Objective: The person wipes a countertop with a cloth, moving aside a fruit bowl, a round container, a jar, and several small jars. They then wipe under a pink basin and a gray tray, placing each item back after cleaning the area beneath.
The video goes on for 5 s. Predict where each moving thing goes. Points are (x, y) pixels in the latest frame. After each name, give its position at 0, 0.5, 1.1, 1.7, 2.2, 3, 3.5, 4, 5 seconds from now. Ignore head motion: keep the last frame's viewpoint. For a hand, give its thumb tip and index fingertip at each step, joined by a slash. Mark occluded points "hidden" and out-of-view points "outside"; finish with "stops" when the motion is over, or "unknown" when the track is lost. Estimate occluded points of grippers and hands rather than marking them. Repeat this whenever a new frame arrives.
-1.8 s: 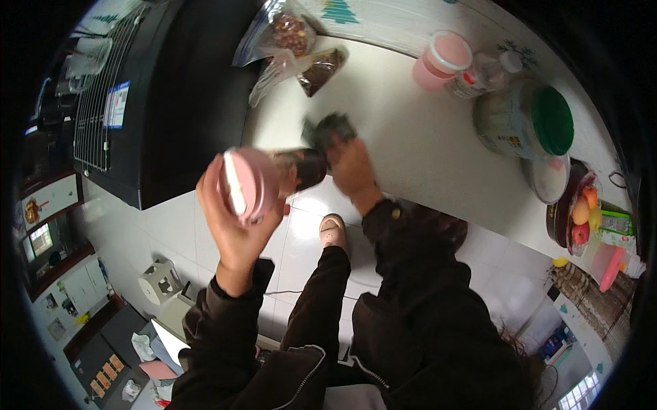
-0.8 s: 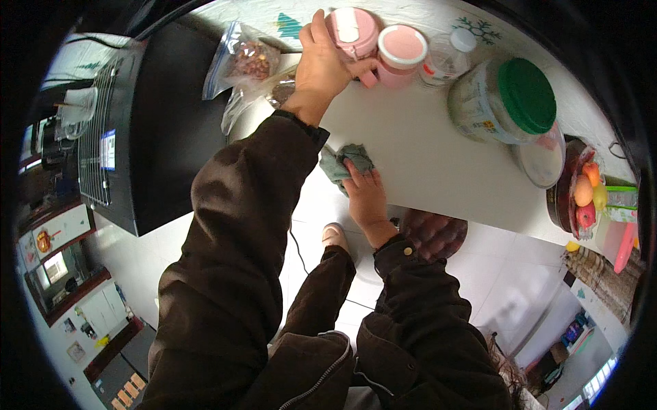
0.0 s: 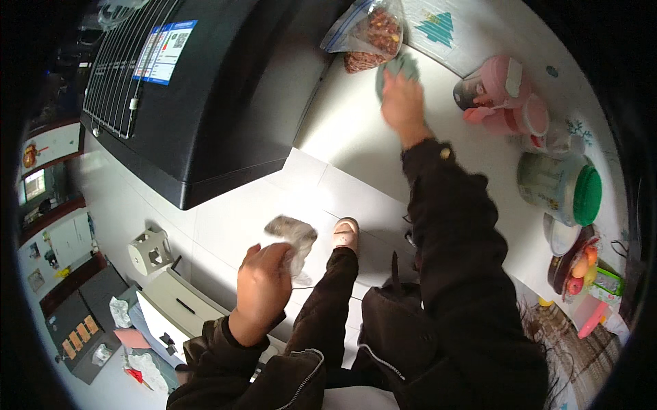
gray-green cloth: (396, 72) (361, 92) (345, 137) (395, 167) (458, 198) (525, 248) (510, 223) (532, 268) (545, 319)
small clear bag of dark spice: (293, 241) (277, 244) (273, 258) (351, 207) (460, 72) (474, 89) stops
left hand: (282, 258)/(287, 249) (251, 281)/(254, 276) (258, 282)/(258, 277) (329, 190)/(330, 187) (431, 53)/(423, 58) (326, 255)/(312, 230) (402, 318)/(393, 298) (433, 350)/(430, 336) (557, 318)/(555, 305)
right hand: (387, 95)/(386, 80) (347, 111)/(353, 95) (365, 150)/(356, 142) (403, 193)/(402, 192) (454, 220)/(457, 209) (509, 246)/(517, 242) (498, 240)/(497, 238) (522, 280)/(528, 272) (547, 318)/(549, 313)

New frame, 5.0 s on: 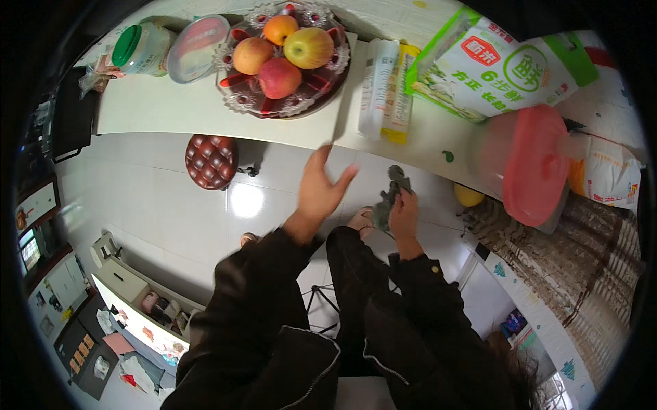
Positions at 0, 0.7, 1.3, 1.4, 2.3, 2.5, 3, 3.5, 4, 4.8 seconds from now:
gray-green cloth: (391, 197) (434, 189) (408, 129) (387, 116) (367, 104) (400, 92) (408, 57) (388, 104) (379, 122) (437, 128)
yellow and white noodle packets: (388, 90) (385, 73) (367, 133) (350, 165) (290, 211) (296, 213) (291, 211) (298, 202) (318, 191) (372, 76)
left hand: (352, 170)/(323, 147) (390, 120)/(368, 92) (360, 154)/(358, 150) (340, 208)/(337, 188) (286, 266)/(284, 240) (292, 266)/(288, 241) (290, 261)/(285, 238) (294, 261)/(292, 232) (307, 244)/(302, 215) (358, 112)/(349, 94)
right hand: (396, 195)/(397, 186) (439, 190)/(441, 177) (407, 133)/(410, 122) (374, 134)/(380, 118) (344, 125)/(344, 114) (380, 100)/(388, 85) (381, 61)/(397, 51) (362, 114)/(366, 96) (352, 129)/(361, 110) (415, 136)/(425, 124)

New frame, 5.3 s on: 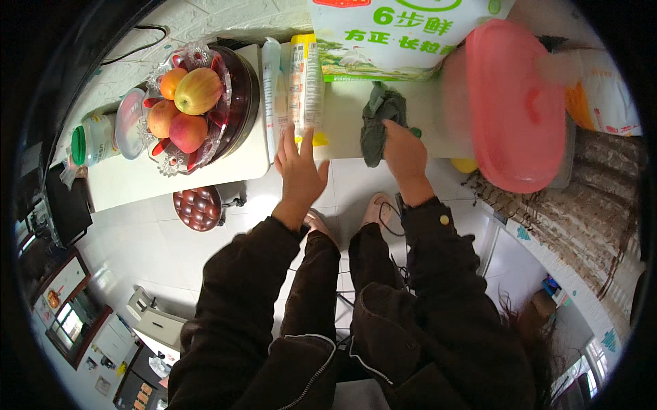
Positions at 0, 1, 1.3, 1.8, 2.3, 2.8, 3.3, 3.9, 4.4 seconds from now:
small green plastic hook: (416, 132) (264, 169) (255, 163) hidden hidden hidden hidden hidden hidden
green and white rice bag: (400, 31) (400, 31) (400, 31) (400, 31) outside (397, 28) (374, 25) (407, 76) (301, 202)
left hand: (324, 162)/(311, 130) (265, 192)/(266, 186) (247, 198)/(246, 193) (254, 101)/(251, 85) unknown
right hand: (388, 137)/(389, 121) (270, 172)/(270, 167) (260, 165)/(266, 165) (280, 182)/(280, 174) (423, 192)/(421, 188) (474, 161)/(466, 153) (474, 157)/(472, 150) (471, 153)/(466, 142) (449, 156)/(452, 147)

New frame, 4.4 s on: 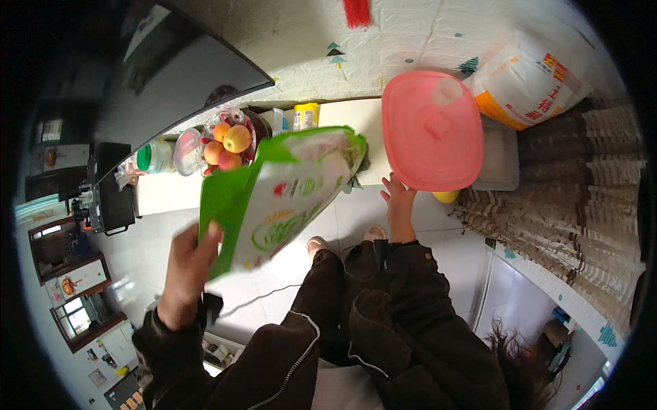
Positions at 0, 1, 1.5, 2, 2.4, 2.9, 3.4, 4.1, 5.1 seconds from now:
gray-green cloth: (354, 179) (336, 136) (355, 121) (341, 119) (346, 122) (337, 119) (348, 126) (361, 119) (358, 148)
green and white rice bag: (282, 195) (283, 291) (287, 278) (288, 285) (292, 279) (291, 275) (287, 268) (277, 227) (271, 230)
left hand: (215, 224)/(217, 247) (259, 303)/(261, 311) (270, 296)/(273, 300) (271, 299)/(274, 303) (276, 297)/(280, 299) (276, 293)/(279, 295) (272, 280)/(276, 282) (265, 227)/(265, 233) (251, 237)/(251, 242)
right hand: (392, 178)/(402, 173) (331, 148)/(324, 137) (351, 128)/(347, 114) (340, 128)/(333, 119) (340, 128)/(336, 115) (338, 129)/(328, 118) (351, 129)/(347, 118) (364, 122)/(362, 108) (364, 153)/(363, 140)

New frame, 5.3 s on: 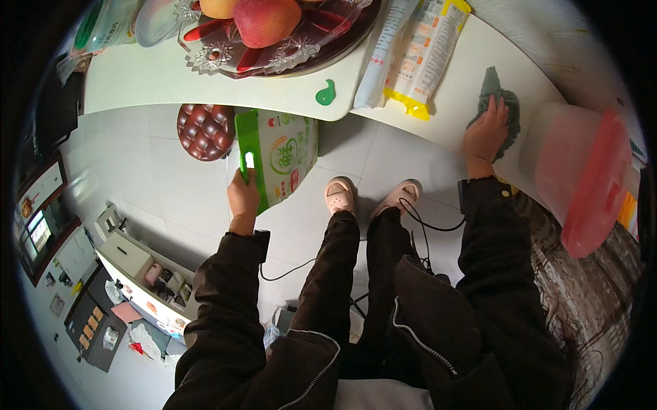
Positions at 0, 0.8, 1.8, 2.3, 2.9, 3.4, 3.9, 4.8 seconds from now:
gray-green cloth: (497, 111) (499, 111) (516, 129) (550, 132) (551, 143) (551, 143) (551, 143) (507, 78)
green and white rice bag: (277, 154) (306, 127) (301, 116) stops
plastic bin with pink lid: (583, 177) (583, 177) (583, 177) (583, 177) (585, 173) (564, 208) (438, 207) (406, 200)
left hand: (252, 169)/(250, 171) (263, 147)/(268, 143) (243, 235)/(232, 214) (389, 186)/(388, 164) (576, 141)/(554, 149) (509, 230)/(496, 209) (333, 253)/(347, 225) (326, 261)/(338, 232)
right hand: (483, 112)/(491, 96) (482, 112)/(489, 96) (475, 118)/(482, 99) (492, 132)/(509, 117) (609, 197)/(595, 184) (587, 230)/(579, 222) (524, 217)/(512, 208) (483, 78)/(491, 60)

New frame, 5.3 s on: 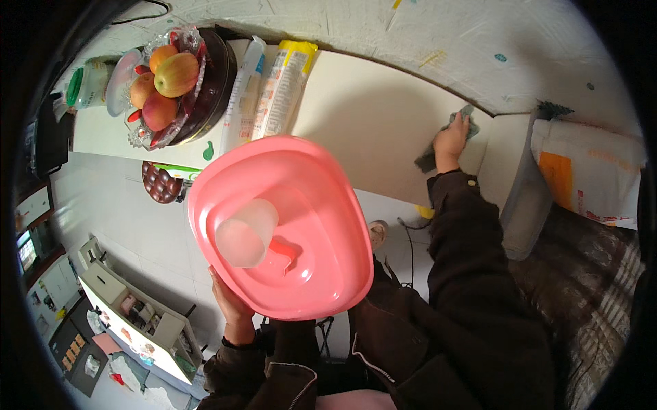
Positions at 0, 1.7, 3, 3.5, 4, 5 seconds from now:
gray-green cloth: (455, 133) (385, 91) (417, 168) (396, 166) (368, 116) (461, 131)
right hand: (448, 125)/(458, 112) (381, 93)/(373, 84) (400, 182)/(396, 165) (383, 181)/(379, 165) (353, 124)/(354, 104) (448, 126)/(451, 109)

